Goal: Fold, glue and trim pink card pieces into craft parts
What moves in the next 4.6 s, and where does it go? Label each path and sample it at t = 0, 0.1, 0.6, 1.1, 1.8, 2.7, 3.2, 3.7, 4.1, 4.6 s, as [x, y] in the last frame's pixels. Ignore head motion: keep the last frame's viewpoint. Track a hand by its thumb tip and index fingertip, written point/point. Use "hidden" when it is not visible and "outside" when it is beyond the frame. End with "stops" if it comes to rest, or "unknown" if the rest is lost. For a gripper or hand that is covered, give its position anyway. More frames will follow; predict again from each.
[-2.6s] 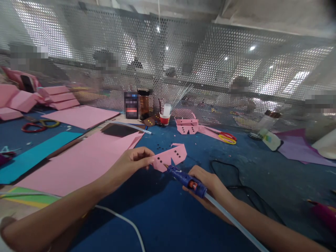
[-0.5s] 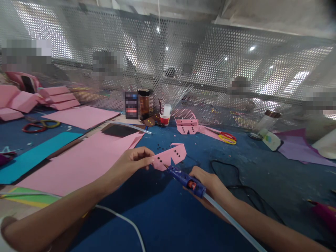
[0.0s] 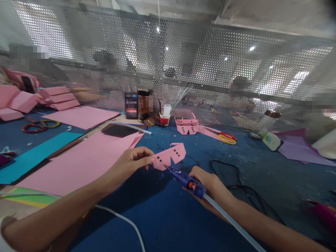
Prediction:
pink card glasses with black dots: [169, 155] [168, 155] [169, 154] [163, 144] [147, 131] [149, 131] [150, 132] [159, 141] [167, 150] [169, 153]
blue hot glue gun: [187, 182] [187, 181] [193, 176] [195, 170] [194, 167] [192, 167] [193, 167] [196, 169] [194, 177] [191, 181]
left hand: [156, 158]/[155, 160] [156, 157]/[155, 160] [156, 157]/[156, 160] [150, 149]/[149, 152] [137, 138]/[136, 139] [139, 139]/[138, 140] [140, 139]/[139, 140] [147, 146]/[147, 149] [154, 153]/[154, 156] [155, 156]/[155, 160]
right hand: [190, 187]/[190, 185] [190, 187]/[190, 185] [188, 182]/[190, 181] [189, 176]/[191, 177] [192, 174]/[196, 179] [191, 175]/[198, 181] [190, 174]/[194, 178] [188, 177]/[191, 178] [188, 184]/[191, 183] [191, 187]/[188, 182]

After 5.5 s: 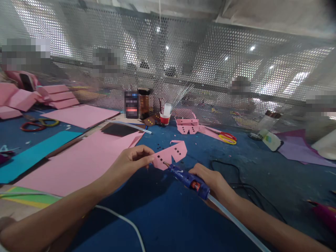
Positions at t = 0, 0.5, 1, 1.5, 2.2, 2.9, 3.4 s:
pink card glasses with black dots: [170, 154] [170, 153] [170, 154] [170, 154] [168, 153] [167, 149] [178, 151]
blue hot glue gun: [190, 181] [191, 181] [190, 182] [189, 182] [195, 178] [208, 172] [210, 169]
left hand: [156, 157]/[155, 160] [155, 157]/[154, 160] [156, 157]/[155, 160] [155, 157]/[154, 160] [155, 155]/[154, 158] [153, 151]/[153, 153] [163, 150]/[163, 151]
right hand: [194, 188]/[187, 182] [193, 187]/[187, 183] [194, 188]/[187, 183] [193, 187]/[187, 183] [191, 181]/[190, 178] [213, 178]/[208, 174] [217, 175]/[213, 169]

